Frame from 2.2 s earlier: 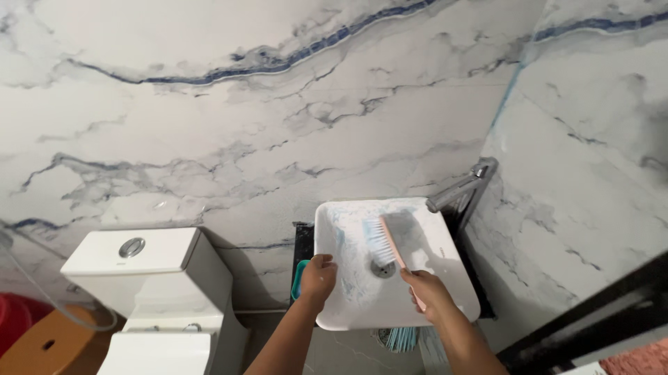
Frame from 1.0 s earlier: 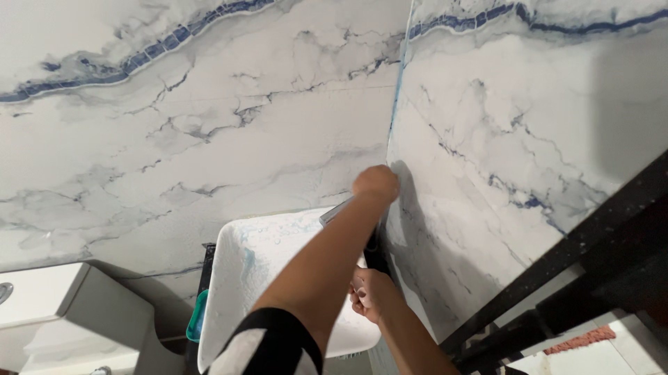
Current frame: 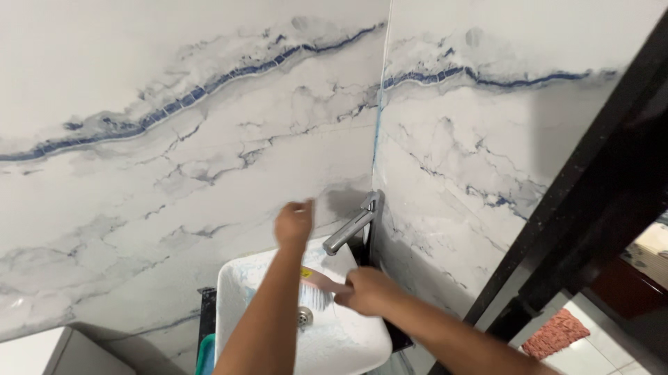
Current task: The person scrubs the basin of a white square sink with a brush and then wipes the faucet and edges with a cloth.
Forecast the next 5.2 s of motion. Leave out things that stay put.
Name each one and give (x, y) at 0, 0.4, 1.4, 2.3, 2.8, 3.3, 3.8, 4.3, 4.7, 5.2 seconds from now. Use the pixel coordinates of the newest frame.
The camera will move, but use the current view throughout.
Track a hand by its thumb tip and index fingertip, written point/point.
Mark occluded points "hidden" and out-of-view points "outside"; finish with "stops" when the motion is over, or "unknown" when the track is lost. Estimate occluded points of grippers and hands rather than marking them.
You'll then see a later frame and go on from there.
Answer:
pink scrub brush with white bristles: (320, 283) (325, 157) (372, 68) (370, 178) (375, 116) (306, 156) (287, 212) (362, 201) (226, 242) (352, 182)
left hand: (310, 199)/(301, 207) (250, 217)/(260, 225) (270, 246)/(271, 251) (269, 277)/(268, 284) (259, 279)/(259, 285) (261, 274)/(262, 279) (262, 281)/(263, 286) (235, 306)/(237, 311) (239, 309)/(241, 314) (227, 299)/(229, 304)
right hand: (336, 302)/(349, 292) (365, 160)/(362, 142) (388, 54)/(390, 35) (382, 152)/(383, 144) (388, 88)/(389, 68) (332, 131)/(334, 117) (301, 188)/(301, 181) (373, 183)/(372, 174) (246, 225)/(252, 214) (351, 156)/(349, 148)

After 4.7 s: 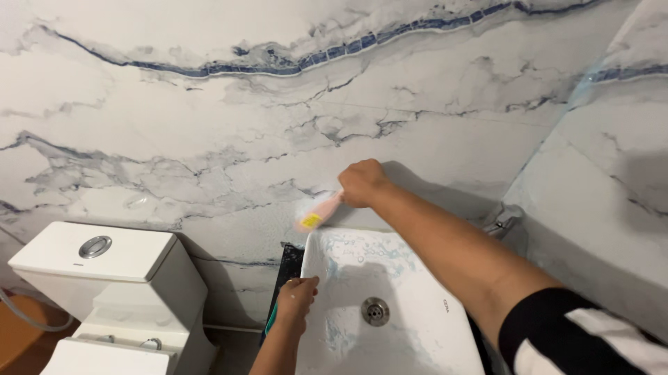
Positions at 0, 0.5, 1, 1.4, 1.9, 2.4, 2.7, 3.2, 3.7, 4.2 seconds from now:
pink scrub brush with white bristles: (322, 210) (480, 191) (428, 150) (394, 119) (512, 111) (213, 140) (386, 177) (160, 94) (190, 152) (283, 214)
left hand: (317, 279)/(316, 283) (308, 265)/(307, 269) (317, 261)/(316, 266) (298, 247)/(299, 252) (257, 246)/(259, 251) (251, 242)/(257, 249) (235, 253)/(239, 259) (214, 265)/(219, 271) (203, 282)/(208, 287) (214, 300)/(217, 307)
right hand: (346, 200)/(353, 190) (491, 161)/(489, 150) (475, 128)/(482, 114) (411, 68)/(409, 45) (533, 74)/(535, 54) (250, 130)/(263, 118) (423, 147)/(423, 147) (205, 105)/(249, 118) (215, 140)/(252, 130) (298, 200)/(320, 186)

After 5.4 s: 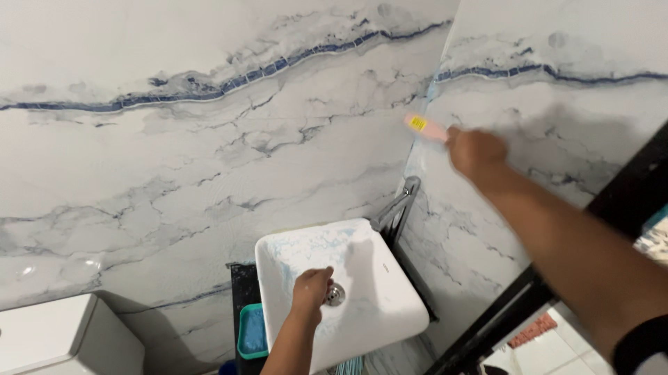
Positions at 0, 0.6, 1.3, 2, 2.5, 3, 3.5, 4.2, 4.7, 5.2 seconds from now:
pink scrub brush with white bristles: (428, 128) (405, 128) (391, 171) (382, 190) (384, 202) (426, 108) (442, 118) (498, 105) (459, 205) (421, 226)
left hand: (329, 269)/(329, 275) (318, 277)/(319, 283) (311, 278)/(312, 285) (310, 291)/(312, 296) (313, 295)/(312, 303) (319, 282)/(319, 288) (345, 279)/(344, 286) (343, 296)/(343, 300) (336, 293)/(335, 299) (335, 304)/(334, 309)
right hand: (450, 146)/(454, 146) (425, 109)/(425, 91) (398, 148)/(398, 138) (378, 164)/(377, 164) (391, 186)/(389, 182) (456, 101)/(467, 95) (474, 135)/(477, 127) (523, 153)/(523, 131) (485, 228)/(483, 223) (439, 270)/(436, 242)

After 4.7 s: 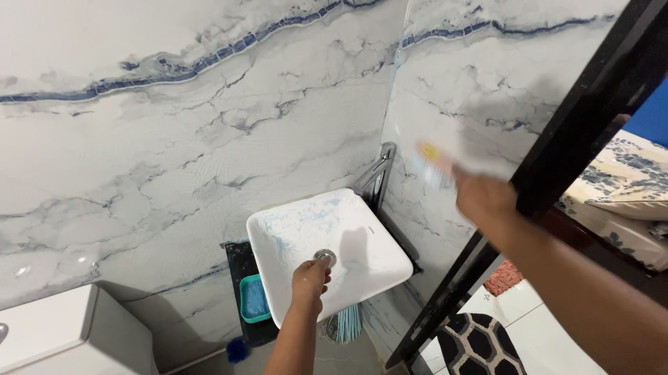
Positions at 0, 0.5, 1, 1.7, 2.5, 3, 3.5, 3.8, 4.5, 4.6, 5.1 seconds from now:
pink scrub brush with white bristles: (438, 164) (407, 191) (397, 212) (530, 111) (478, 192) (411, 243) (419, 252) (411, 275) (383, 240) (375, 233) (383, 244)
left hand: (327, 257)/(328, 263) (327, 267)/(326, 272) (336, 263)/(335, 268) (353, 241)/(353, 247) (350, 270)/(349, 274) (350, 296)/(340, 287) (356, 322)/(345, 281) (356, 322)/(348, 282) (329, 315)/(316, 289) (329, 316)/(315, 291) (327, 318)/(308, 290)
right hand: (463, 183)/(463, 179) (426, 231)/(422, 205) (415, 245)/(410, 223) (548, 179)/(558, 148) (505, 251)/(499, 226) (422, 273)/(421, 253) (427, 291)/(428, 269) (421, 300)/(419, 275) (413, 259)/(401, 243) (398, 251)/(389, 236) (408, 257)/(396, 242)

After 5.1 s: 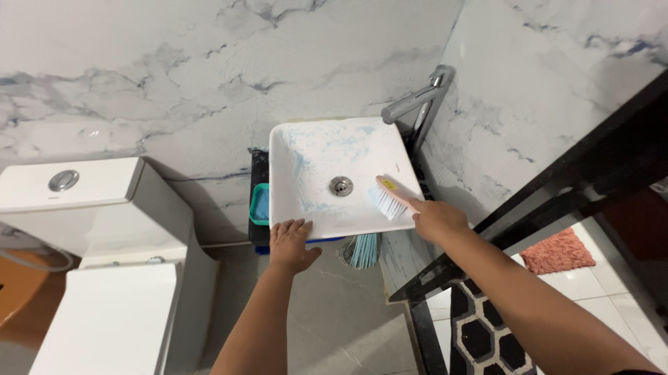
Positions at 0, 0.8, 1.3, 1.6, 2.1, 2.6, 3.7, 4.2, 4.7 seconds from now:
pink scrub brush with white bristles: (395, 196) (374, 205) (354, 211) (389, 219) (330, 220) (305, 218) (425, 207) (406, 155) (404, 145)
left hand: (319, 252)/(307, 222) (320, 256)/(293, 208) (315, 255)/(292, 208) (317, 259)/(292, 209) (288, 242)/(264, 197) (261, 232)/(250, 217) (327, 237)/(316, 223) (335, 238)/(318, 220) (337, 237)/(321, 220)
right hand: (416, 215)/(410, 198) (395, 236)/(395, 218) (369, 250)/(376, 228) (405, 253)/(409, 239) (347, 261)/(354, 248) (322, 256)/(326, 234) (438, 241)/(444, 225) (414, 186)/(418, 170) (410, 165)/(415, 148)

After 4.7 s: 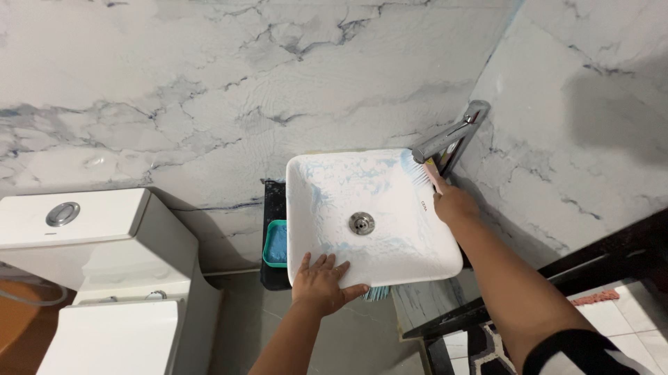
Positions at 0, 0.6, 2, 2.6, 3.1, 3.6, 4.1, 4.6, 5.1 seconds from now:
pink scrub brush with white bristles: (429, 173) (429, 173) (462, 259) (402, 294) (455, 272) (459, 268) (459, 269) (357, 287) (409, 264)
left hand: (370, 288)/(347, 263) (374, 285)/(351, 259) (363, 279)/(349, 262) (300, 278)/(304, 275) (281, 301)/(281, 296) (316, 317)/(310, 313) (306, 354)/(301, 349) (310, 337)/(305, 332) (308, 354)/(303, 349)
right hand: (437, 195)/(440, 176) (437, 196)/(440, 178) (448, 303)/(466, 289) (367, 337)/(394, 316) (478, 347)/(479, 330) (512, 288)/(511, 288) (512, 278)/(516, 274) (397, 291)/(410, 287) (448, 270)/(460, 269)

